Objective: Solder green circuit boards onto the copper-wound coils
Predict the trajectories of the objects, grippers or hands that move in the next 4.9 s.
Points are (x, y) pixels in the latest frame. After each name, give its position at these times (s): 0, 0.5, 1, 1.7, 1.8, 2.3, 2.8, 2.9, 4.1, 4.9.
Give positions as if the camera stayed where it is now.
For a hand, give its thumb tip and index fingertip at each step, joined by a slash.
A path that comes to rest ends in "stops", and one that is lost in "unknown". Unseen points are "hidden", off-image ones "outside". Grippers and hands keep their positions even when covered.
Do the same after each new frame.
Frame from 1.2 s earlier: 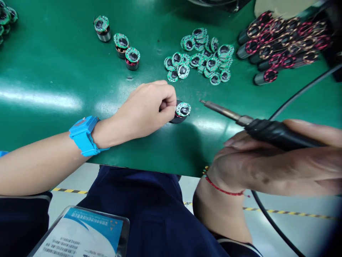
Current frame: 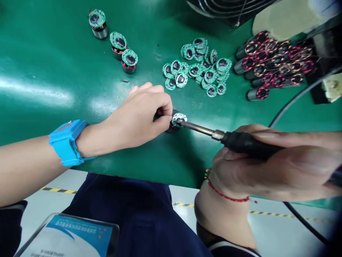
black soldering iron: hidden hidden hidden (216, 121) (221, 123) (233, 127) (271, 131) (269, 134) (240, 121) (280, 123)
copper-wound coil: (175, 125) (174, 125) (174, 124) (170, 118) (170, 119) (168, 112) (185, 116) (182, 118) (117, 59) hidden
round green circuit board: (180, 119) (179, 119) (178, 120) (183, 121) (186, 123) (195, 123) (203, 130) (201, 133) (117, 53) hidden
bunch of coils topped with green boards: (117, 45) (117, 45) (117, 45) (117, 45) (117, 45) (117, 45) (117, 45) (117, 45) (122, 48) (129, 41)
left hand: (163, 115)/(164, 121) (163, 114)/(163, 122) (163, 115)/(164, 122) (164, 117)/(170, 116) (167, 124)/(176, 115) (173, 120)/(173, 118) (191, 115)/(205, 111) (193, 115)/(207, 113) (113, 53)/outside (141, 52)/(129, 48)

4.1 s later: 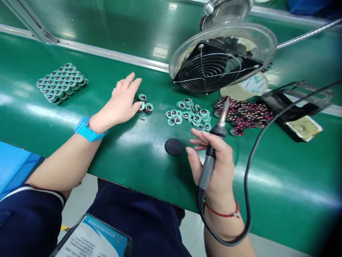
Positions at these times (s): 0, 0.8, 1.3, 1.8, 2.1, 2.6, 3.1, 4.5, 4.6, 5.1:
black soldering iron: (212, 148) (230, 150) (246, 145) (288, 128) outside outside (277, 156) (197, 167) (198, 167) (188, 147)
bunch of coils topped with green boards: (144, 104) (146, 102) (140, 32) (90, 30) stops
bunch of copper-wound coils: (236, 121) (236, 121) (236, 121) (236, 121) (239, 118) (240, 144) (234, 138) (244, 141) stops
copper-wound coil: hidden hidden hidden hidden hidden hidden hidden (180, 165) (179, 164) (176, 147)
left hand: (139, 106)/(141, 83) (155, 105)/(147, 102) (156, 29)/(145, 32) (164, 45)/(158, 34) (230, 133)/(239, 113) (255, 158)/(255, 133) (225, 147)/(226, 146) (179, 158)/(167, 161) (177, 154)/(166, 158) (160, 121)/(159, 121)
right hand: (186, 150)/(199, 132) (199, 149)/(214, 131) (226, 140)/(229, 125) (270, 114)/(265, 100) (317, 151)/(335, 139) (321, 167)/outside (260, 158)/(263, 148) (172, 168)/(179, 157) (173, 168)/(178, 157) (174, 151)/(177, 139)

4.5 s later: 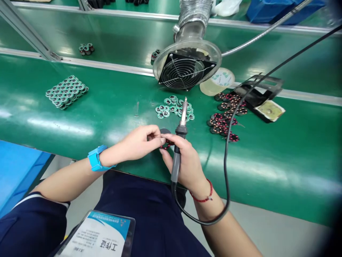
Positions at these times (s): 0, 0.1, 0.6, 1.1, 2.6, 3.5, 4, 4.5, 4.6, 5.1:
black soldering iron: (179, 143) (180, 143) (175, 133) (186, 133) (183, 134) (180, 131) (183, 136) (205, 145) (206, 145) (202, 144)
copper-wound coil: (166, 143) (166, 143) (166, 134) (167, 135) (161, 133) (163, 135) (164, 136) stops
round green circuit board: hidden hidden (159, 110) (161, 107) (167, 132) stops
left hand: (165, 138)/(157, 142) (164, 135)/(156, 141) (151, 115)/(150, 115) (158, 109)/(162, 108) (158, 134)/(162, 131) (162, 132)/(163, 135) stops
right hand: (162, 149)/(164, 135) (163, 150)/(164, 136) (165, 139)/(166, 127) (173, 139)/(175, 125) (167, 140)/(171, 125) (166, 139)/(168, 125) (168, 142)/(166, 128) (189, 141)/(192, 128) (198, 142)/(195, 132) (196, 140)/(190, 134)

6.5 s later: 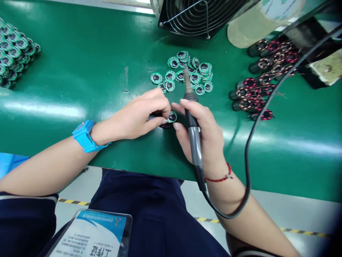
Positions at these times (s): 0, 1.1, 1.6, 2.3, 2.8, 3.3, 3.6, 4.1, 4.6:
black soldering iron: (192, 123) (246, 138) (243, 143) (198, 115) (189, 109) (186, 121) (184, 120) (187, 121) (197, 130)
left hand: (161, 118)/(165, 120) (160, 113)/(160, 118) (158, 111)/(159, 118) (158, 112)/(159, 118) (155, 119)/(157, 123) (162, 117)/(164, 122) (162, 117)/(162, 120) (161, 118)/(164, 122) (159, 115)/(163, 121)
right hand: (176, 126)/(179, 102) (214, 133)/(222, 108) (216, 137)/(211, 121) (173, 127)/(178, 103) (161, 128)/(170, 100) (170, 125)/(169, 107) (172, 125)/(166, 110) (172, 125)/(168, 105) (180, 126)/(177, 106)

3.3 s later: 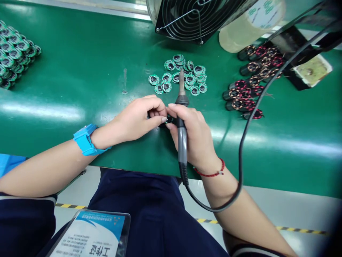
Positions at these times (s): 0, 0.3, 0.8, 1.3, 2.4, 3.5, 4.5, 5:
black soldering iron: (182, 120) (180, 119) (183, 120) (192, 128) (229, 136) (198, 116) (205, 126) (188, 117)
left hand: (160, 117)/(162, 121) (159, 116)/(160, 120) (158, 117)/(161, 122) (157, 115)/(160, 120) (155, 116)/(157, 121) (167, 123)/(171, 114) (173, 114)/(183, 113) (166, 114)/(168, 104)
right hand: (167, 125)/(165, 107) (169, 124)/(163, 109) (169, 125)/(165, 105) (176, 125)/(174, 106) (222, 134)/(206, 121) (171, 125)/(181, 103) (173, 130)/(183, 113) (167, 125)/(168, 106)

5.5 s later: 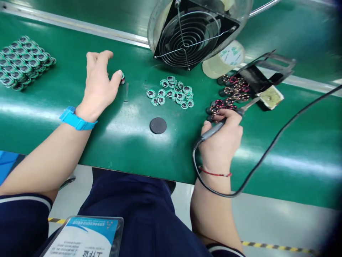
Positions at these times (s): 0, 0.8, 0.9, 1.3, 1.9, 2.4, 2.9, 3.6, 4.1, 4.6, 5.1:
black soldering iron: (229, 120) (192, 121) (186, 123) (181, 123) (181, 124) (175, 121) (174, 123) (178, 115) (177, 119) (205, 116) (195, 119)
copper-wound coil: (216, 119) (177, 124) (170, 125) (167, 127) (164, 127) (162, 124) (163, 125) (160, 124) (161, 124) (163, 124) (164, 125)
round green circuit board: (151, 94) (151, 94) (151, 94) (151, 94) (151, 94) (151, 94) (148, 97) (153, 122) (157, 123) (182, 119) (175, 121)
left hand: (125, 67)/(117, 57) (160, 120)/(162, 116) (168, 129)/(163, 125) (162, 120)/(154, 127) (158, 120)/(154, 127) (146, 98)/(152, 87) (143, 101)/(149, 97) (158, 114)/(160, 102) (160, 123)/(163, 97) (156, 123)/(160, 124) (160, 134)/(156, 134)
right hand: (205, 121)/(215, 112) (170, 130)/(180, 112) (166, 132)/(172, 116) (159, 132)/(166, 116) (156, 133)/(164, 118) (154, 129)/(161, 115) (159, 131)/(163, 113) (148, 131)/(160, 111) (151, 133)/(160, 111) (179, 125)/(197, 105) (171, 127)/(186, 107)

